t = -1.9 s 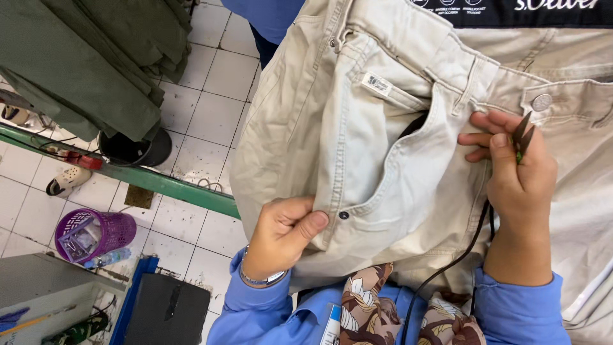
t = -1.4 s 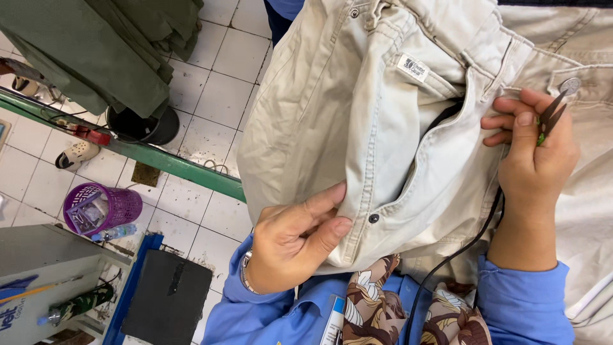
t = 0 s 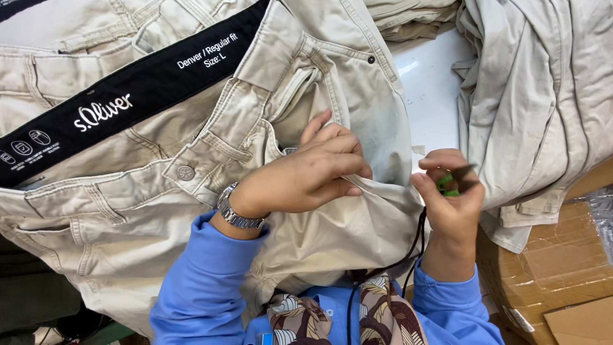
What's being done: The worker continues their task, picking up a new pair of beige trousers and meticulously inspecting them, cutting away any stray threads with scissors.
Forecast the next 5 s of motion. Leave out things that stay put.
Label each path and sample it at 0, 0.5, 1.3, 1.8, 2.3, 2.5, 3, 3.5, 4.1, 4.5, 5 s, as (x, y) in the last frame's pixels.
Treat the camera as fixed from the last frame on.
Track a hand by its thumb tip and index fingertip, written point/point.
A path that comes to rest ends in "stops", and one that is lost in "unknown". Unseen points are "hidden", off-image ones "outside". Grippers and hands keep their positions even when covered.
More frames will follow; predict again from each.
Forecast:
beige trousers with black inner waistband: (216, 206) (222, 205) (225, 220) (238, 221) (209, 233) (247, 212) (246, 233) (211, 245) (217, 260) (250, 254) (247, 230)
green-handled thread snips on black cord: (454, 179) (453, 210) (446, 174) (337, 194) (317, 253) (330, 252) (331, 252) (340, 203) (331, 208) (325, 211) (319, 214)
left hand: (361, 198)/(362, 183) (369, 213)/(380, 209) (113, 247)/(88, 248) (238, 195)/(198, 199) (157, 198)/(134, 178) (280, 340)/(247, 299) (280, 336)/(263, 313) (226, 270)/(197, 231) (218, 229)/(215, 221) (245, 225)/(247, 241) (272, 244)/(270, 239)
right hand: (415, 178)/(426, 165) (423, 220)/(410, 223) (434, 163)/(430, 149) (319, 192)/(312, 190) (298, 276)/(306, 277) (312, 281)/(316, 277) (311, 282)/(317, 274) (310, 205)/(306, 191) (235, 202)/(225, 203) (284, 228)/(273, 233) (297, 225)/(317, 234)

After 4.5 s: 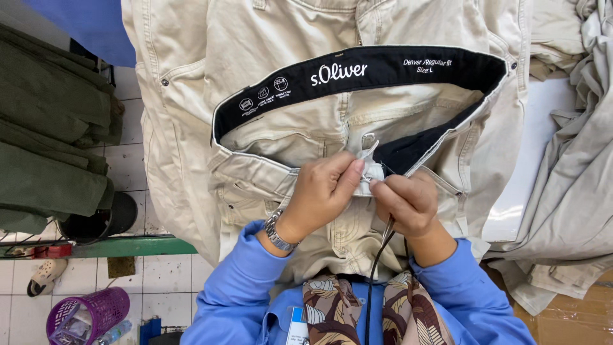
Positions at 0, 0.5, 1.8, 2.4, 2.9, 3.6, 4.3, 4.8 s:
beige trousers with black inner waistband: (356, 196) (351, 177) (348, 179) (337, 187) (347, 192) (334, 199) stops
green-handled thread snips on black cord: (422, 188) (411, 190) (433, 153) (445, 191) (428, 266) (407, 257) (403, 249) (397, 251)
left hand: (363, 169)/(352, 186) (376, 196)/(369, 193) (361, 168)/(367, 160) (345, 294)/(347, 280) (379, 236)/(371, 219) (360, 275)/(359, 241) (363, 280)/(361, 248) (364, 282)/(357, 241)
right hand: (382, 189)/(371, 190) (389, 193)/(396, 209) (421, 146)/(416, 185) (440, 177)/(428, 204) (395, 260)/(397, 263) (417, 267)/(398, 224) (420, 255)/(398, 221) (407, 249)/(402, 234)

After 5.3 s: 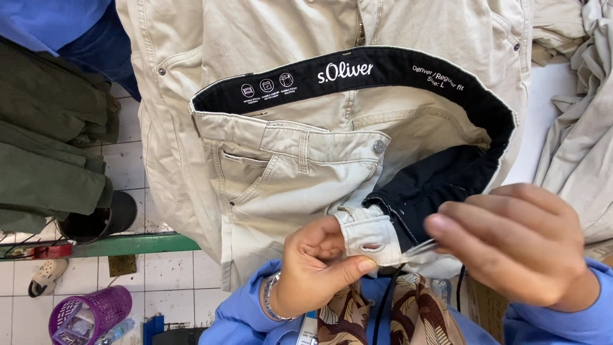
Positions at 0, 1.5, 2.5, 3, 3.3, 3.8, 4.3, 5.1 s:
green-handled thread snips on black cord: (426, 246) (445, 246) (397, 239) (394, 243) (411, 241) (414, 232) (386, 239) (395, 255)
left hand: (371, 270)/(363, 233) (357, 236)/(357, 248) (356, 251)/(362, 260) (356, 255)/(369, 250) (359, 258)/(376, 248) (350, 255)/(365, 249) (346, 260)/(347, 255) (346, 272)/(335, 266)
right hand: (439, 243)/(434, 222) (415, 237)/(407, 236) (409, 232)/(395, 224) (403, 242)/(390, 223) (403, 244)/(397, 231) (418, 241)/(414, 207) (397, 249)/(383, 218) (402, 263)/(399, 234)

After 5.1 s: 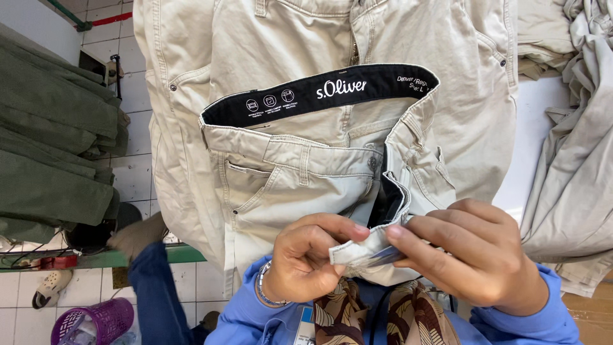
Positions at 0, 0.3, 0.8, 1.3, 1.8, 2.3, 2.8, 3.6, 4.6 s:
beige trousers with black inner waistband: (335, 182) (336, 183) (336, 184) (344, 188) (344, 190) (343, 190) (335, 188) (335, 190) (334, 195)
green-handled thread snips on black cord: (391, 255) (391, 256) (467, 224) (455, 290) (466, 260) (487, 227) (426, 244) (422, 231) (392, 203)
left hand: (345, 272)/(335, 267) (340, 267)/(342, 270) (379, 299)/(376, 297) (325, 305)/(385, 254) (381, 271)/(388, 263) (363, 264)/(358, 257) (360, 279)/(367, 266) (406, 285)/(432, 256) (316, 248)/(322, 197)
right hand: (397, 262)/(394, 234) (403, 264)/(392, 234) (421, 219)/(419, 213) (415, 252)/(418, 242) (408, 254)/(422, 220) (439, 235)/(467, 220) (398, 251)/(407, 243) (426, 238)/(419, 212) (358, 214)/(360, 226)

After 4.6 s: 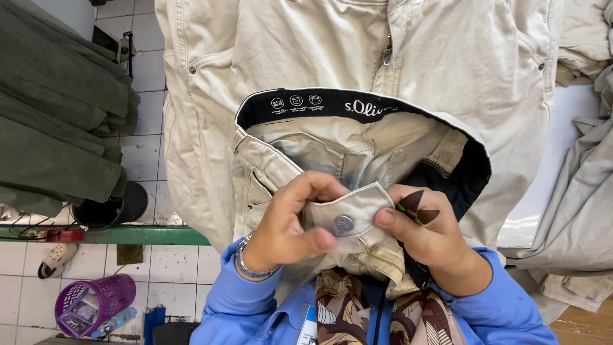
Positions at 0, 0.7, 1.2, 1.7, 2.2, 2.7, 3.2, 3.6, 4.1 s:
beige trousers with black inner waistband: (354, 196) (344, 212) (335, 210) (338, 209) (350, 214) (350, 210) (361, 205) (333, 182) (338, 188)
green-handled thread snips on black cord: (414, 210) (408, 236) (371, 288) (355, 285) (399, 250) (403, 263) (478, 244) (452, 183) (374, 272)
left hand: (335, 252)/(342, 197) (289, 289)/(295, 290) (306, 292)/(313, 298) (315, 302)/(314, 305) (243, 242)/(234, 251) (319, 288)/(343, 258) (320, 249)/(334, 218) (338, 269)/(316, 205) (346, 278)/(346, 237)
right hand: (376, 218)/(378, 230) (367, 252)/(366, 239) (372, 306)/(346, 264) (360, 295)/(336, 272) (383, 272)/(370, 234) (372, 249)/(365, 248) (438, 236)/(423, 184) (419, 208)/(462, 148) (379, 281)/(371, 246)

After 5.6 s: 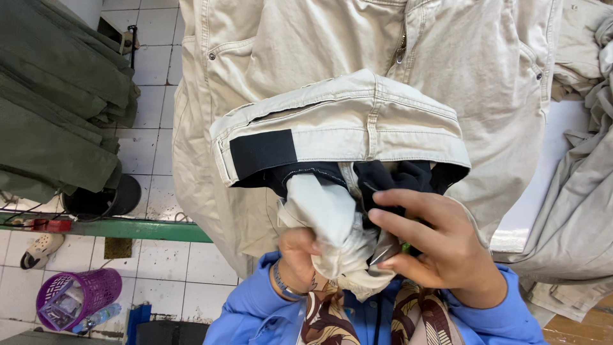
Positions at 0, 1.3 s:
beige trousers with black inner waistband: (345, 177) (339, 192)
green-handled thread snips on black cord: (391, 252) (439, 173)
left hand: (316, 252)/(352, 218) (282, 271)/(291, 246)
right hand: (384, 269)/(381, 219) (419, 166)/(420, 146)

